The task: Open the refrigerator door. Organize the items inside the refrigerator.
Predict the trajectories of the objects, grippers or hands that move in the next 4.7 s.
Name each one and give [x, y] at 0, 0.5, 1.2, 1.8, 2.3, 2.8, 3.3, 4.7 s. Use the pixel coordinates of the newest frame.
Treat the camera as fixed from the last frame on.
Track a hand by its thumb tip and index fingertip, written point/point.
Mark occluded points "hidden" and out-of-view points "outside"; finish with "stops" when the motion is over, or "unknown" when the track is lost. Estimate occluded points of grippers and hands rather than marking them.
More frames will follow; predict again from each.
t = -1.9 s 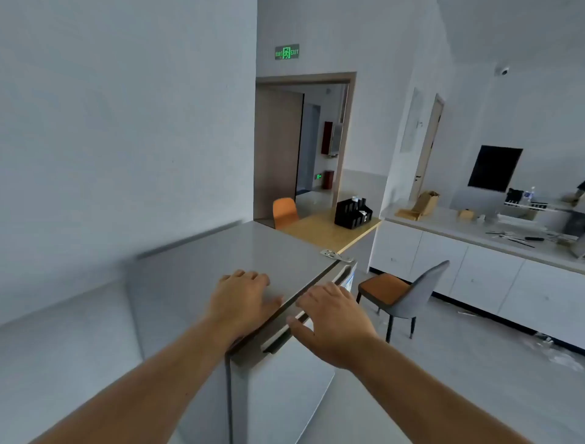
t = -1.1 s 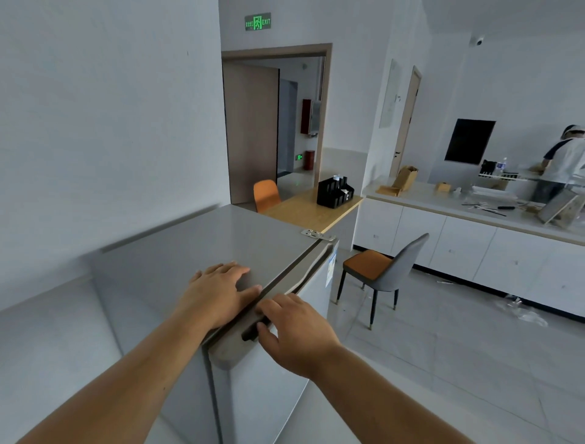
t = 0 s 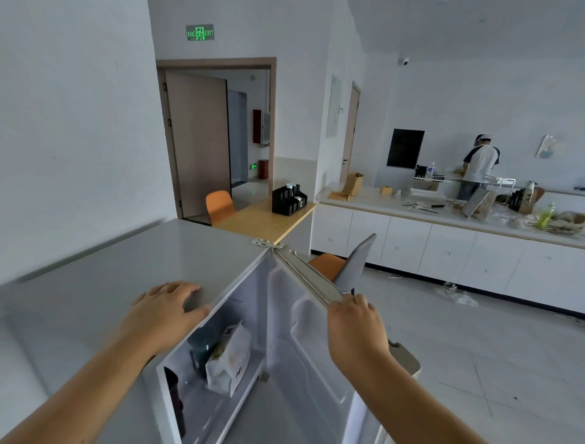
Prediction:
gray refrigerator door: [324, 362] [349, 340] [349, 333] [285, 326] stops
white bread bag with yellow label: [229, 359] [229, 359] [229, 359] [229, 353] [238, 344] [229, 330] stops
clear plastic cup: [203, 346] [203, 346] [203, 346] [203, 346] [203, 346] [203, 346] [215, 351] [213, 375]
left hand: [208, 303]/[197, 284] [208, 302]/[196, 282] [204, 303]/[195, 289] [242, 377]/[225, 373] [250, 359]/[244, 350] [201, 349]/[193, 353] [207, 351]/[200, 353] [213, 401]/[211, 395]
right hand: [345, 327]/[339, 314] [386, 307]/[376, 283] [367, 299]/[379, 277] [227, 347]/[235, 358] [244, 333]/[242, 327] [228, 323]/[226, 312] [229, 343]/[223, 336] [206, 379]/[218, 364]

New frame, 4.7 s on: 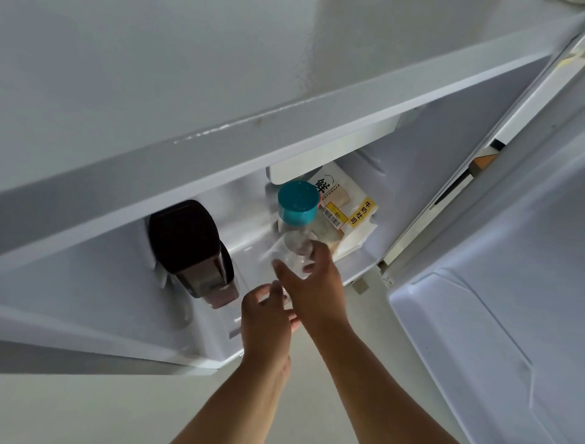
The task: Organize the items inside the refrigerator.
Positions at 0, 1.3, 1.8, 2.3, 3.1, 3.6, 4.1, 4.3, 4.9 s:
clear plastic cup: [288, 257] hidden hidden [297, 258] [297, 258] [297, 258] [297, 258] [297, 258] [318, 262]
dark brown lidded container: [188, 247] [180, 237] [247, 247] [238, 243] [263, 236] [264, 245] stops
dark brown lidded container: [219, 285] [219, 285] [219, 285] [219, 285] [219, 285] [202, 265] [220, 256] [227, 261] [227, 261]
left hand: [276, 288]/[277, 278] [190, 254]/[229, 256] [260, 263]/[283, 266] [270, 294]/[244, 275] [277, 294]/[257, 272] unknown
right hand: [274, 260]/[301, 244] [199, 221]/[214, 236] [266, 232]/[272, 248] [251, 268]/[240, 240] [262, 273]/[245, 240] [213, 289]/[196, 261] [229, 283]/[217, 256] [327, 265]/[324, 255] [320, 242]/[331, 257]

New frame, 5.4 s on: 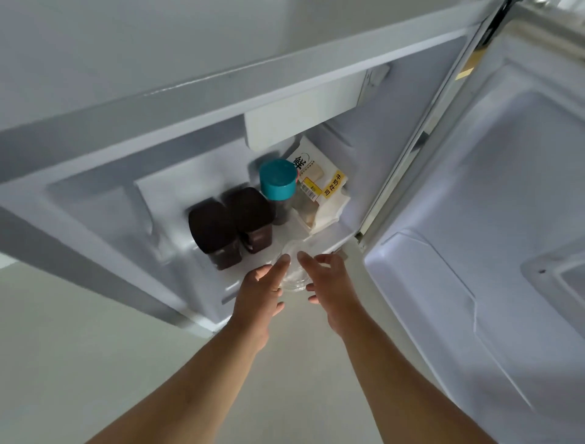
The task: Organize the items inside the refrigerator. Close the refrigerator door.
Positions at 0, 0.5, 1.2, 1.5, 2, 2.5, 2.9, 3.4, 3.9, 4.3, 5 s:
gray refrigerator door: [507, 238] [507, 238] [507, 238] [507, 238] [507, 238] [507, 238] [507, 238] [485, 270] [464, 280] [393, 265] [315, 243]
clear plastic cup: [294, 266] [250, 356] [113, 419] [100, 376] [118, 354] [69, 380] hidden hidden hidden hidden hidden
left hand: [285, 254]/[278, 262] [256, 325]/[250, 319] [140, 379]/[153, 372] [114, 352]/[131, 350] [127, 334]/[136, 344] [158, 376]/[168, 377] [277, 353]/[306, 232] [226, 119]/outside [191, 55]/outside [181, 47]/[226, 2] [177, 13]/[232, 13]
right hand: [300, 251]/[310, 257] [272, 323]/[288, 322] [154, 382]/[185, 373] [129, 356]/[165, 345] [137, 337]/[172, 332] [170, 358]/[197, 350] [349, 309]/[416, 206] outside unknown

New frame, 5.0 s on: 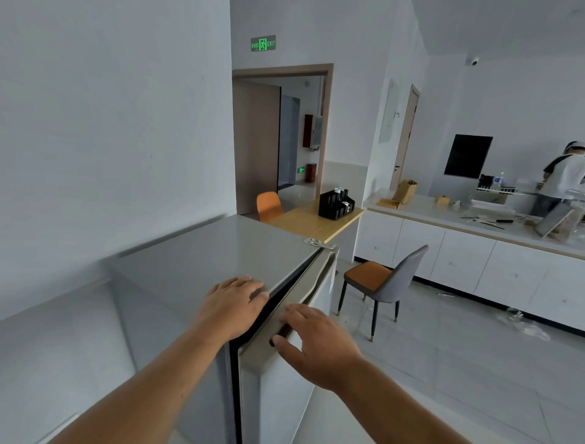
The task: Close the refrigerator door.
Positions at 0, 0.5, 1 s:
right hand: [275, 336]/[279, 319] [259, 324]/[263, 313] [261, 323]/[266, 311]

